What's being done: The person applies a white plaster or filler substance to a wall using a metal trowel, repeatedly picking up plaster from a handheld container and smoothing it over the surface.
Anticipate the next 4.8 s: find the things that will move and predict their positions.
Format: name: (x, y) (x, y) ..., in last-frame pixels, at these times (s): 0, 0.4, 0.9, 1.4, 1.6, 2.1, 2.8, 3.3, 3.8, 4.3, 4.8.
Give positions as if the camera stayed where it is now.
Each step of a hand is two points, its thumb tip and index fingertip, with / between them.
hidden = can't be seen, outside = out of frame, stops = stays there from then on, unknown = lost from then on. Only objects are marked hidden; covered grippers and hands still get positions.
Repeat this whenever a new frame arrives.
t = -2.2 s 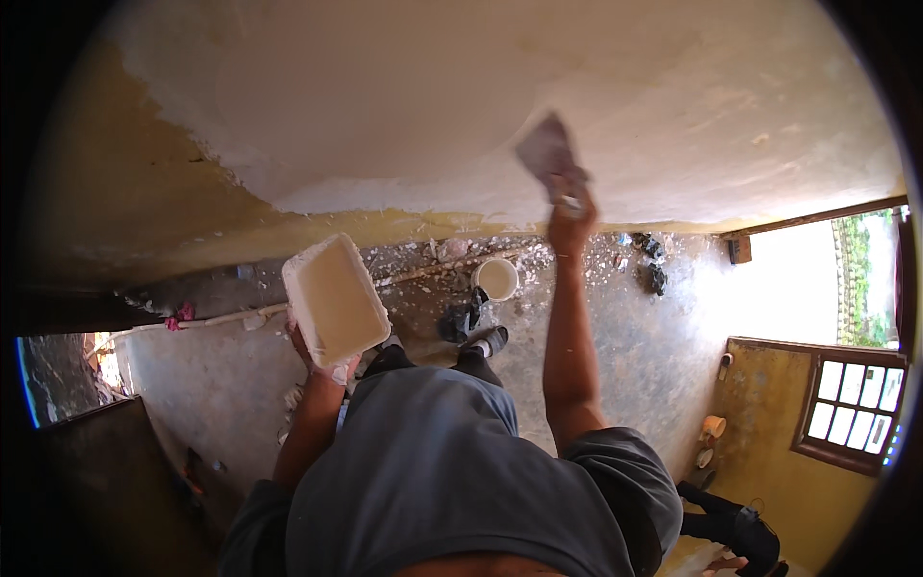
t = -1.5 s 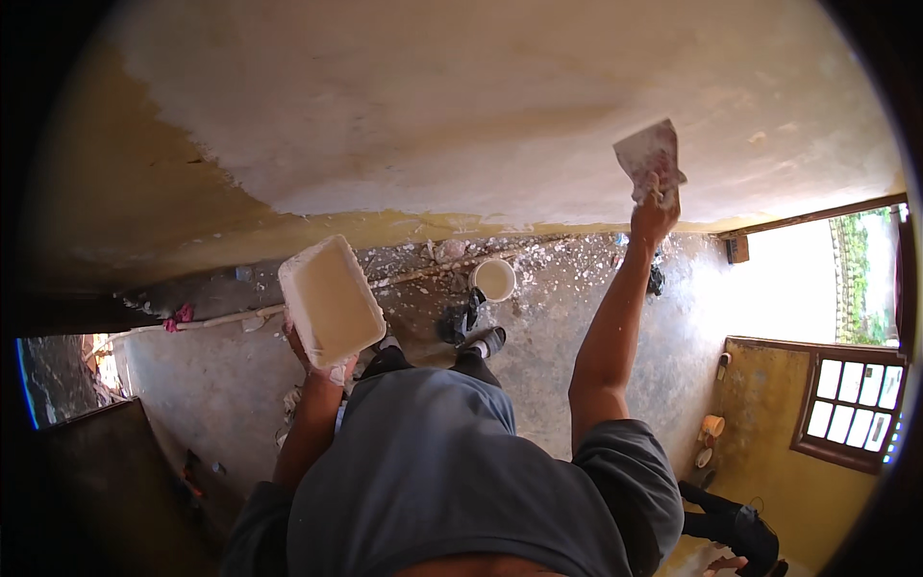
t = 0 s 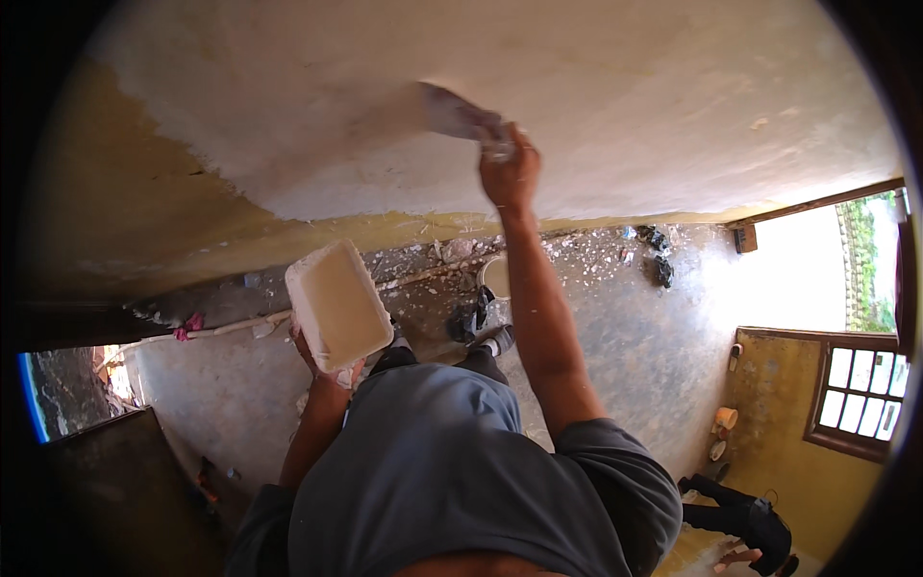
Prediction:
rectangular plastic plaster tub: (339, 304) (343, 305) (340, 304) (340, 308) (336, 309) (336, 311) (336, 304) (340, 303) (335, 293) (298, 308) (291, 306)
wide metal trowel: (461, 118) (597, 176) (430, 170) (482, 222) (394, 220) (546, 186) (440, 187) (597, 210) (333, 101) (346, 202) (261, 47)
left hand: (295, 311)/(326, 280) (297, 310)/(332, 270) (294, 309)/(325, 275) (296, 311)/(328, 279) (291, 313)/(326, 285) (291, 315)/(325, 277) (291, 317)/(319, 285) (299, 311)/(323, 279) (295, 299)/(318, 267) (267, 327)/(281, 298) (258, 329)/(272, 295)
right hand: (486, 132)/(495, 127) (585, 200)/(588, 191) (453, 183)/(457, 175) (497, 231)/(500, 229) (409, 232)/(409, 224) (558, 195)/(565, 198) (453, 195)/(463, 193) (591, 230)/(593, 223) (345, 131)/(348, 114) (370, 223)/(368, 202) (302, 19)/(291, 12)

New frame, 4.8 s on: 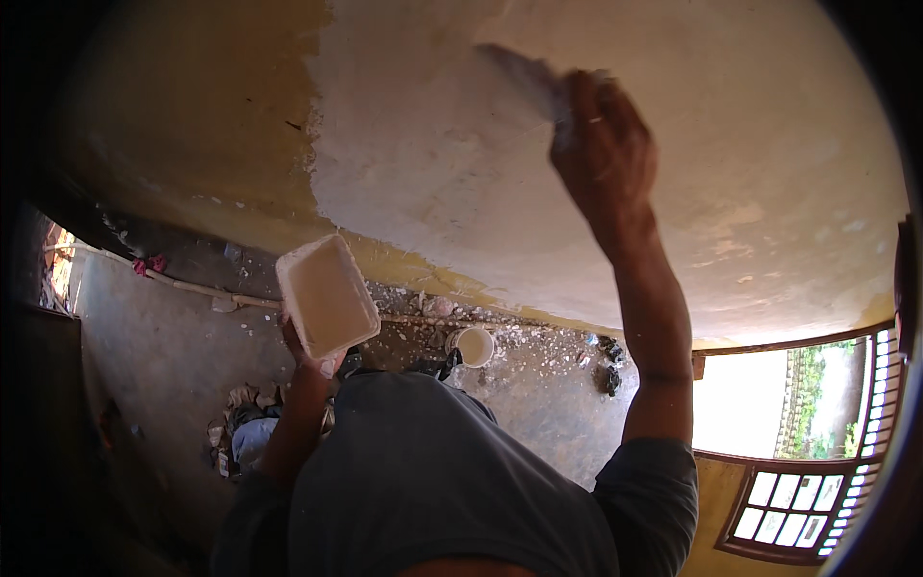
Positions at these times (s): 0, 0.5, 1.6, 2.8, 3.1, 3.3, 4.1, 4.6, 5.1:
rectangular plastic plaster tub: (327, 296) (336, 297) (352, 303) (356, 304) (361, 304) (363, 307) (371, 305) (358, 305) (367, 302)
wide metal trowel: (531, 82) (609, 74) (503, 167) (603, 134) (499, 196) (674, 172) (744, 139) (480, 174) (493, 214)
left hand: (284, 303)/(311, 276) (293, 299)/(321, 276) (308, 301)/(340, 277) (314, 302)/(341, 285) (319, 299)/(348, 281) (321, 300)/(350, 282) (325, 300)/(357, 280) (313, 300)/(345, 280) (323, 297)/(356, 277)
right hand: (576, 94)/(576, 85) (639, 105)/(650, 106) (524, 184)/(532, 178) (615, 166)/(622, 167) (522, 215)/(527, 217) (667, 199)/(673, 194) (718, 142)/(718, 149) (504, 200)/(505, 196) (502, 239)/(507, 233)

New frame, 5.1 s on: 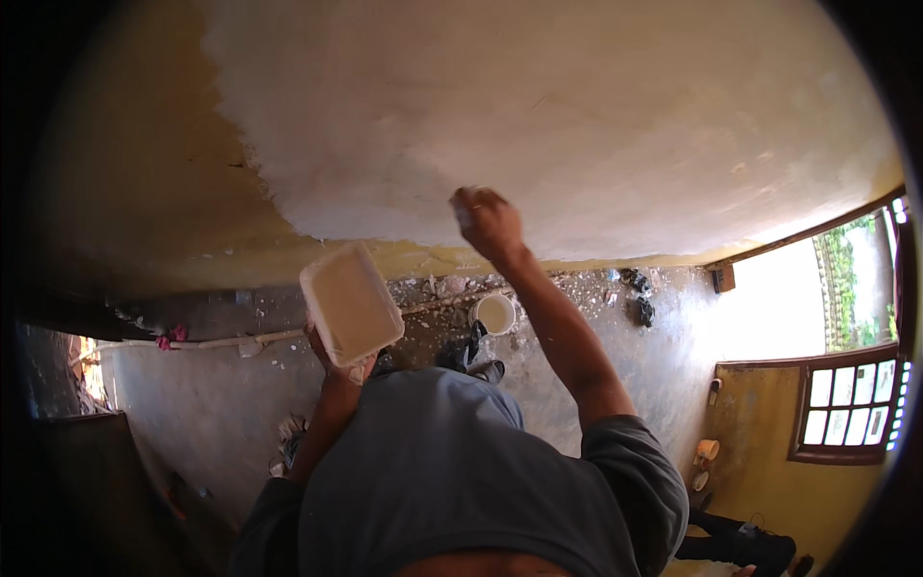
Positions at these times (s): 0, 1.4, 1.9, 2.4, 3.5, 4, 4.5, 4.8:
rectangular plastic plaster tub: (352, 303) (360, 304) (359, 303) (364, 304) (392, 297) (419, 273) (432, 238) (437, 235)
wide metal trowel: (443, 180) (519, 171) (445, 197) (632, 127) (734, 152) (577, 15) (686, 44) (763, 25)
left hand: (310, 312)/(335, 283) (318, 306)/(345, 278) (315, 310)/(342, 281) (322, 306)/(350, 279) (346, 301)/(379, 271) (370, 267)/(407, 243) (368, 235)/(407, 218) (372, 226)/(417, 208)
right hand: (460, 201)/(463, 194) (537, 178)/(539, 171) (466, 211)/(465, 207) (652, 137)/(661, 128) (721, 158)/(723, 160) (601, 29)/(599, 27) (705, 54)/(704, 51) (765, 23)/(762, 23)

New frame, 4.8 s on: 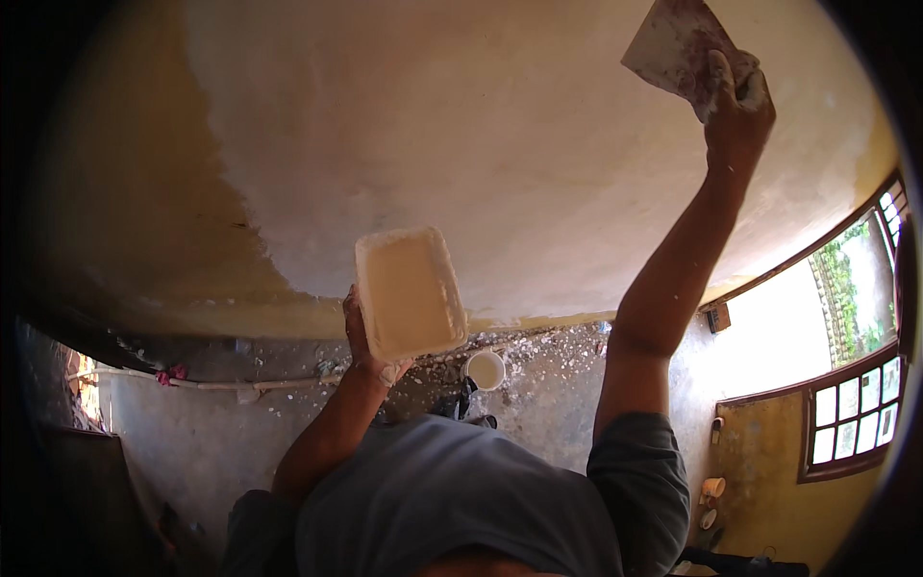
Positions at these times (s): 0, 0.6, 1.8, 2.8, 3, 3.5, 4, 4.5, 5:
rectangular plastic plaster tub: (410, 293) (409, 298) (429, 307) (397, 295) (382, 302) (378, 313) (375, 314) stops
wide metal trowel: (688, 53) (534, 50) (443, 293) (650, 42) (553, 119) (541, 65) (505, 55) (495, 158) (561, 71)
left hand: (353, 284)/(392, 269) (358, 286)/(396, 270) (383, 289)/(427, 273) (353, 283)/(383, 269) (341, 294)/(369, 275) (339, 303)/(364, 288) (336, 305)/(360, 288) (333, 313)/(356, 296) (332, 316)/(357, 298)
right hand: (688, 51)/(689, 52) (553, 46)/(568, 36) (464, 316)/(448, 311) (702, 24)/outside (580, 115)/(575, 101) (573, 56)/(565, 47) (546, 52)/(529, 32) (514, 164)/(505, 151) (584, 63)/(588, 45)

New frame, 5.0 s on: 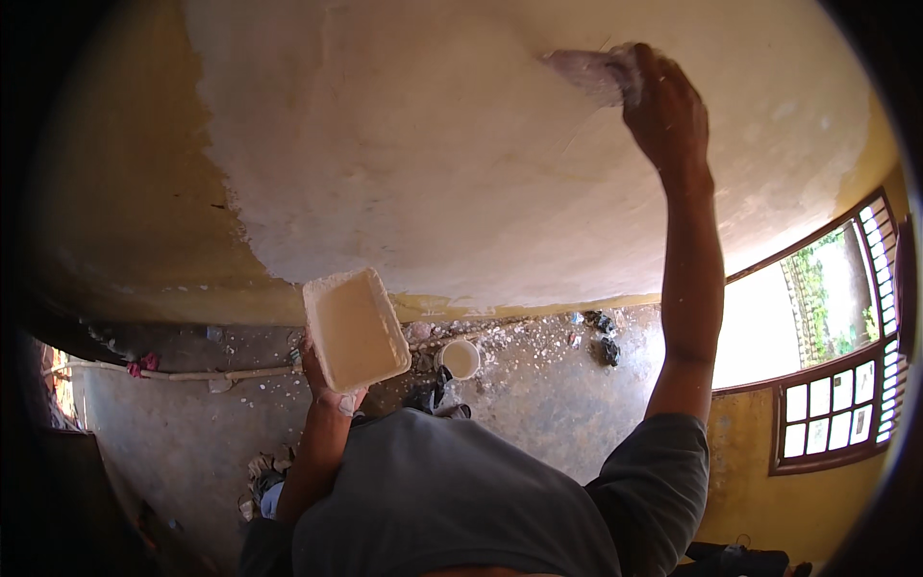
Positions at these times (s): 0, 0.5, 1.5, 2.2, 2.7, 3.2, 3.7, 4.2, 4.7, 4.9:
rectangular plastic plaster tub: (356, 329) (356, 331) (353, 332) (356, 333) (358, 336) (357, 338) (357, 340) (365, 337) (371, 336) (377, 336)
wide metal trowel: (596, 74) (513, 107) (613, 46) (622, 11) (622, 48) (605, 22) (606, 27) (712, 61) (715, 87) (555, 167)
left hand: (312, 324)/(340, 303) (314, 327)/(339, 307) (314, 325)/(340, 306) (314, 330)/(339, 310) (318, 331)/(343, 314) (318, 330)/(345, 311) (315, 333)/(345, 313) (328, 327)/(353, 312) (327, 329)/(357, 310) (330, 337)/(360, 314)
right hand: (623, 69)/(630, 50) (548, 98)/(532, 77) (644, 54)/(643, 27) (644, 22)/outside (635, 53)/(656, 21) (562, 53)/(569, 32) (619, 28)/(638, 17) (726, 61)/(740, 58) (734, 91)/(743, 96) (576, 171)/(589, 147)

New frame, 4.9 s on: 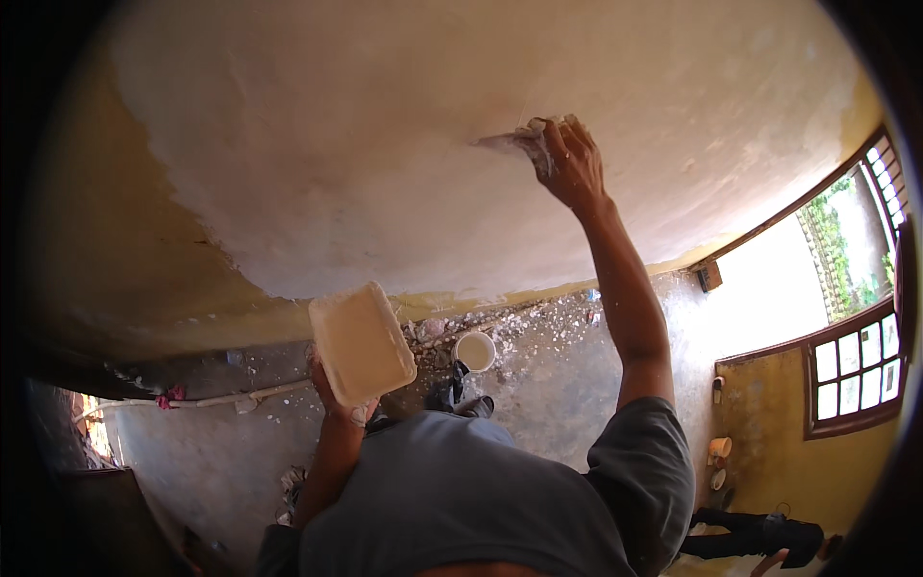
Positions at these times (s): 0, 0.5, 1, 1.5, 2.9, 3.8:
wide metal trowel: (513, 143) (557, 137) (643, 83) (461, 160) (440, 154) (496, 134)
right hand: (537, 142)/(545, 115) (577, 143)/(582, 123) (664, 78)/(676, 80) (482, 164)/(490, 135) (479, 153)/(470, 127) (520, 130)/(515, 113)

